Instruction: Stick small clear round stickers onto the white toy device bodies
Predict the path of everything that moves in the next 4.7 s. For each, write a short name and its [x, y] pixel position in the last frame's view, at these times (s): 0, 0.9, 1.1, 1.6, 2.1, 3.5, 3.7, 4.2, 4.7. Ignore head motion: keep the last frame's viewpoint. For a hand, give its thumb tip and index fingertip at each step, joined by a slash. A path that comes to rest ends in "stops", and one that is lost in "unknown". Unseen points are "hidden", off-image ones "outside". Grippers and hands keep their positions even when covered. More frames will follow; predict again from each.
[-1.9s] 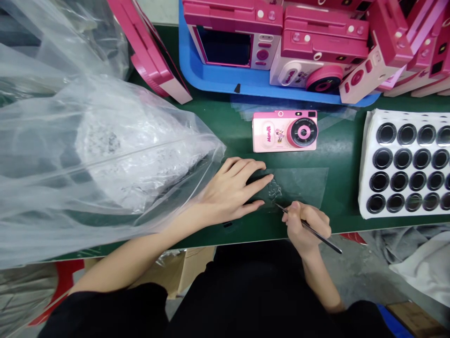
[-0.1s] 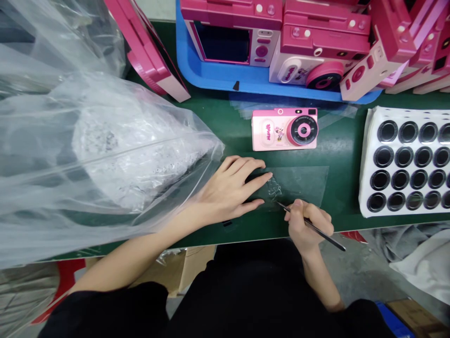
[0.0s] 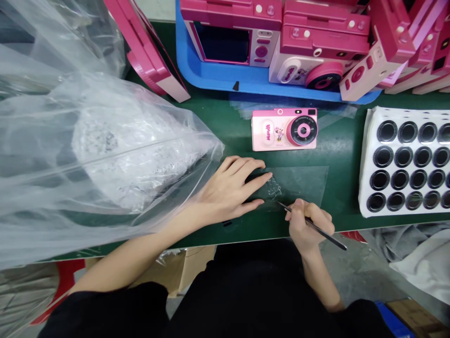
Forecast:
dark metal tweezers: [313, 226] [314, 226] [314, 226] [314, 227] [312, 227] [315, 225] [316, 224] [316, 224] [324, 208]
right hand: [295, 201]/[300, 227] [296, 201]/[299, 226] [296, 200]/[300, 227] [295, 202]/[300, 228] [293, 202]/[297, 227] [298, 199]/[300, 224] [298, 198]/[298, 222] [299, 198]/[298, 222] [305, 185]/[308, 211]

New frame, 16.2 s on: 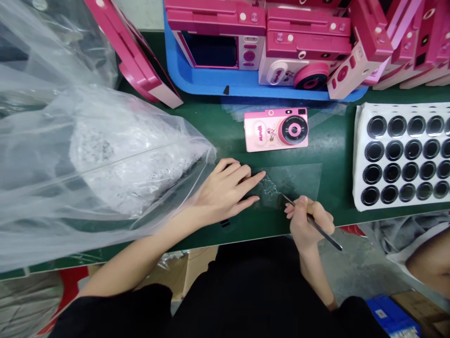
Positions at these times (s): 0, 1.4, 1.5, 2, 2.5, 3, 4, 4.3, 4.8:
left hand: [258, 193]/[263, 173] [258, 193]/[263, 174] [258, 193]/[263, 174] [258, 193]/[262, 174] [256, 192]/[267, 181] stops

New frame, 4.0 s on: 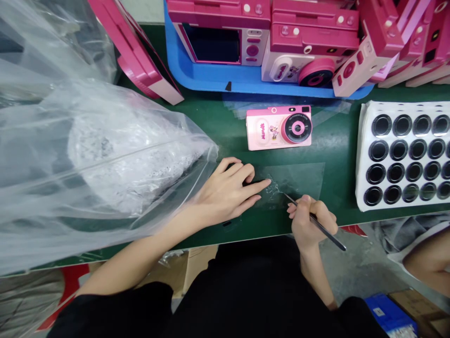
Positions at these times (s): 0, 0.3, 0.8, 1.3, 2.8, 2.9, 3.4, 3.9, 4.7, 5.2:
left hand: [258, 191]/[268, 181] [259, 191]/[268, 180] [259, 191]/[268, 181] [258, 191]/[268, 181] [258, 191]/[268, 180] [259, 192]/[268, 181] [270, 221]/[281, 205] stops

